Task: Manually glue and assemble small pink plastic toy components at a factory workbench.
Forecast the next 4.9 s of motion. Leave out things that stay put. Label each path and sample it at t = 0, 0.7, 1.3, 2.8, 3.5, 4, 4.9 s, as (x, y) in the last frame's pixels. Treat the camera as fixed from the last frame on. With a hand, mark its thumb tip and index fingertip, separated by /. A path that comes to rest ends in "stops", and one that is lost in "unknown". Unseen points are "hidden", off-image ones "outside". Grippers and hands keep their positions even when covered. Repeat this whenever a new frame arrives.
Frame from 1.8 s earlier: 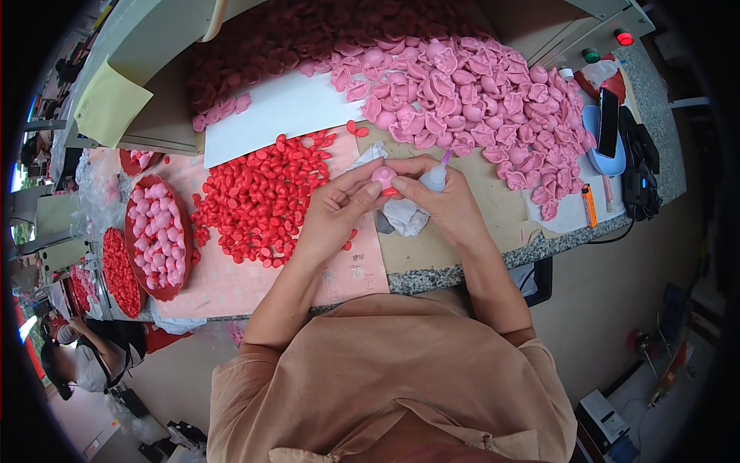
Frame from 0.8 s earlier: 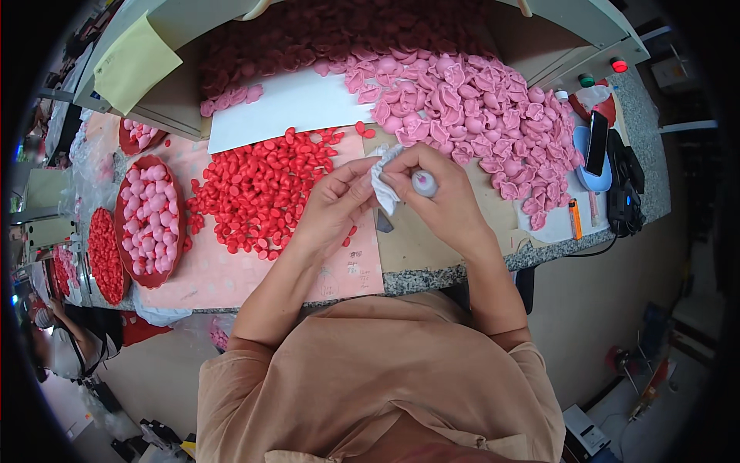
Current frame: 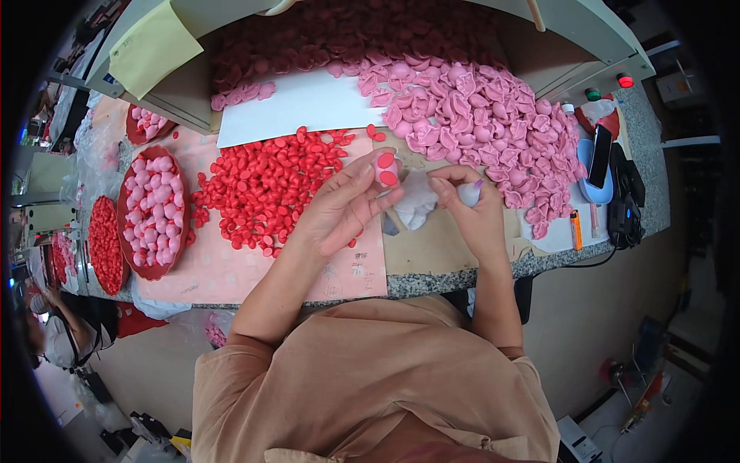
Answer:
pink toy with red feet: (386, 169) (382, 163) (384, 169) (399, 183) stops
glue bottle with purple nozzle: (468, 194) (433, 216) (456, 205) hidden (441, 191) (441, 193) (443, 196)
crumpled white tissue: (416, 200) (412, 196) (427, 184) (420, 213) stops
left hand: (366, 166)/(387, 148) (362, 165)/(380, 157) (362, 168)/(382, 159) (391, 194)/(395, 171) stops
right hand: (436, 184)/(434, 174) (426, 210)/(424, 196) (438, 199)/(435, 183) unknown

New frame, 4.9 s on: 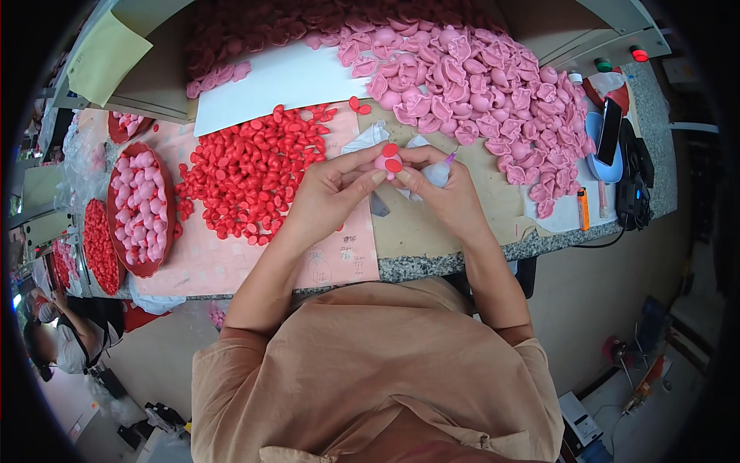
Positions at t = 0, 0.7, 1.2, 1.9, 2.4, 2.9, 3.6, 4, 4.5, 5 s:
glue bottle with purple nozzle: (437, 174) (444, 166) (437, 166) (436, 167) (437, 167) (437, 167) (437, 167) (438, 168) (438, 168) (458, 165)

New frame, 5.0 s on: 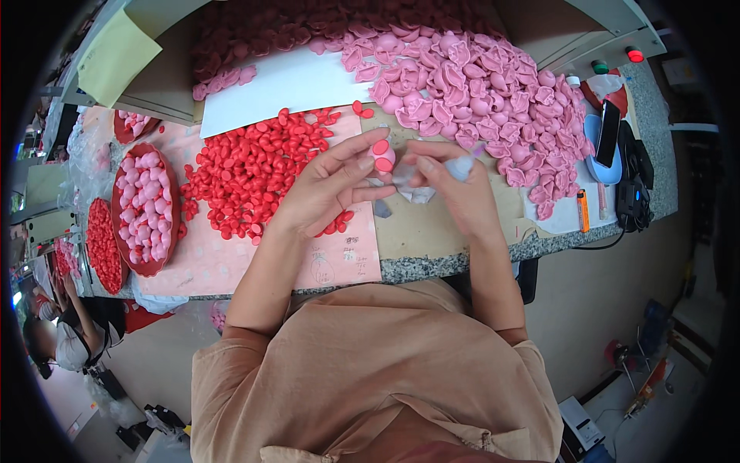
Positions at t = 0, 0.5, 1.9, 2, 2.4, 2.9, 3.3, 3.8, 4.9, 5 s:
pink toy with red feet: (383, 157) (378, 147) (381, 148) (380, 147) (392, 154) (395, 157) (398, 161) (377, 146) (364, 131) (365, 134)
glue bottle with purple nozzle: (459, 168) (467, 187) (475, 177) (479, 176) (444, 163) (442, 162) (442, 163) (450, 164) (461, 176) (461, 163)
crumpled white tissue: (413, 186) (422, 160) (418, 195) (403, 205) (403, 205) (403, 205) (403, 205) (403, 205) (403, 185) (403, 182)
left hand: (370, 162)/(382, 135) (358, 151)/(379, 137) (365, 157)/(379, 134) (366, 157)/(379, 136) (380, 163)/(391, 141) (385, 168)/(397, 149) (385, 170)/(398, 157) (362, 152)/(378, 136) (346, 139)/(359, 116) (349, 141)/(362, 121)
right hand: (420, 168)/(410, 155) (436, 177)/(434, 163) (443, 169)/(439, 172) (449, 165)/(444, 165) (409, 162)/(403, 147) (410, 163)/(403, 153) (410, 165)/(407, 162) (415, 162)/(409, 152) (426, 164)/(421, 158) (433, 150)/(425, 145)

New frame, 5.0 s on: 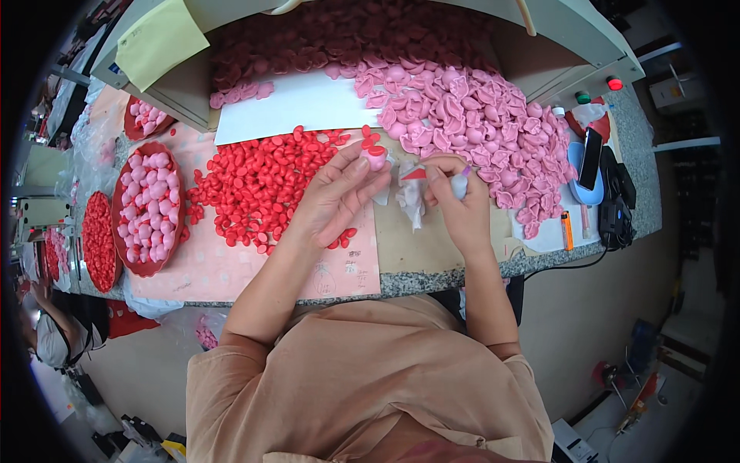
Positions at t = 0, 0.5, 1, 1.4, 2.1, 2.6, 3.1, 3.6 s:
pink toy with red feet: (373, 155) (377, 162) (374, 159) (381, 169) (385, 175) (381, 170) stops
glue bottle with purple nozzle: (458, 185) (425, 177) (452, 176) (442, 179) (448, 177) (427, 182) (453, 173) (436, 171)
crumpled white tissue: (410, 197) (400, 215) stops
small flat red scraper: (414, 175) (414, 178) (414, 181) (398, 178) (404, 181) (386, 190) (416, 182) (400, 186)
left hand: (360, 161)/(371, 144) (371, 169)/(379, 151) (365, 166)/(371, 146) (363, 168)/(379, 164) (370, 170)/(388, 173) (372, 171)/(384, 163) (380, 176)/(386, 155) (381, 177)/(383, 155)
right hand: (434, 172)/(427, 168) (393, 165)/(397, 157) (415, 171)/(421, 167) (401, 178)/(406, 169) (406, 177)/(407, 168) (397, 181)/(400, 175) (415, 175)/(427, 169) (408, 176)/(419, 167)

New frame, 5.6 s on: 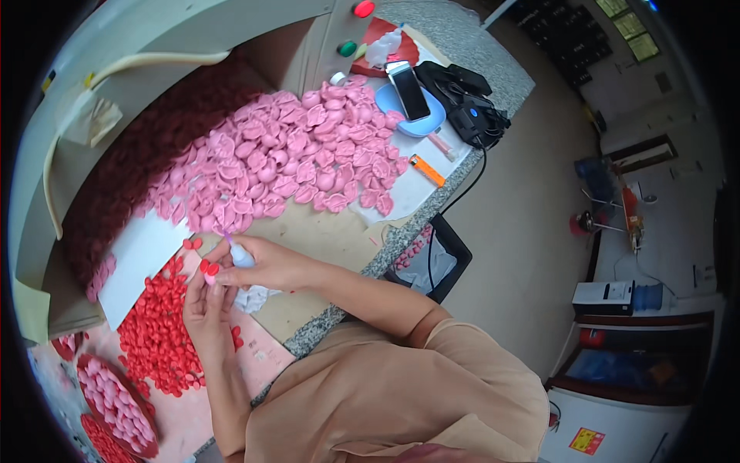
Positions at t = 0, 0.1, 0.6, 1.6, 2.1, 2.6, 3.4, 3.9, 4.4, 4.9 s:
pink toy with red feet: (210, 272) (215, 269) (216, 264) (221, 262) (229, 264) (220, 269) hidden hidden hidden hidden
glue bottle with purple nozzle: (240, 256) (251, 249) (259, 250) (259, 248) (261, 246) (256, 248) (279, 264) (299, 243) (212, 238) (226, 223)
crumpled white tissue: (252, 299) (252, 299) (252, 299) (252, 299) (252, 299) (252, 299) (252, 299) (275, 277) (263, 282) (263, 282)
red plastic feet piece: (192, 244) (192, 244) (192, 244) (192, 244) (192, 244) (192, 244) (192, 244) (192, 244) (195, 241) (203, 232)
left hand: (214, 283)/(208, 263) (217, 282)/(213, 261) (227, 275)/(209, 257) (228, 277)/(211, 248) (226, 278)/(219, 249) (219, 275)/(217, 247) (90, 345)/(84, 337) (116, 231)/(111, 224) (160, 284)/(156, 261) (140, 293)/(144, 275)
right hand: (223, 277)/(213, 262) (228, 270)/(220, 261) (236, 269)/(222, 254) (235, 264)/(227, 255) (236, 260)/(232, 252) (233, 262)/(228, 257) (257, 274)/(249, 253) (283, 249)/(283, 234) (206, 245)/(201, 229) (207, 242)/(204, 226)

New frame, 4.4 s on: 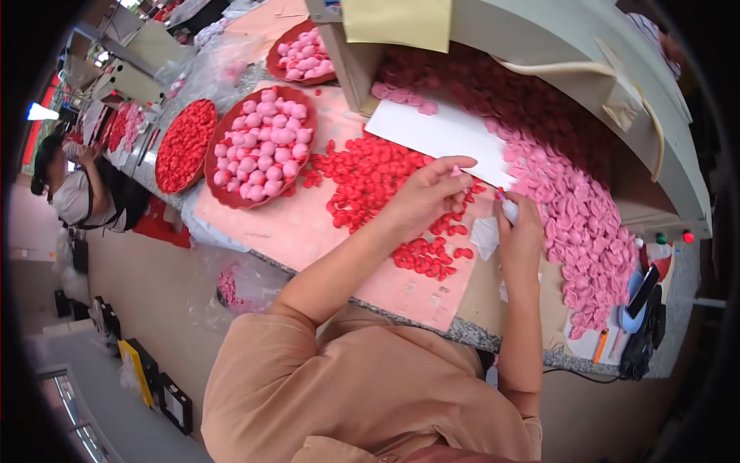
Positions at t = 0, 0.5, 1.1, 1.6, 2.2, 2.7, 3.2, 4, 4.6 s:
glue bottle with purple nozzle: (510, 211) (525, 217) (500, 221) (502, 226) (501, 229) (501, 224) (528, 223) (529, 228) (526, 228)
pink plastic half shell: (458, 172) (453, 166) (468, 195) (475, 207) (479, 211) (479, 208) (471, 198) (475, 211) (476, 213)
red plastic feet piece: (498, 194) (507, 198) (477, 206) (480, 215) (481, 219) (478, 220) (452, 205) (458, 208) (459, 209)
left hand: (464, 179)/(472, 164) (444, 159)/(456, 156) (466, 199)/(471, 188) (472, 209)/(480, 202) (472, 210)/(485, 208) (469, 226)/(484, 187) (448, 183)/(473, 179) (458, 190)/(480, 197) (460, 190)/(482, 201)
right hand: (501, 207)/(511, 196) (502, 206)/(507, 195) (481, 211)/(479, 198) (481, 219)/(474, 208) (481, 221)/(473, 211) (497, 211)/(479, 210) (514, 225)/(525, 211) (522, 227)/(532, 223) (517, 226)/(529, 223)

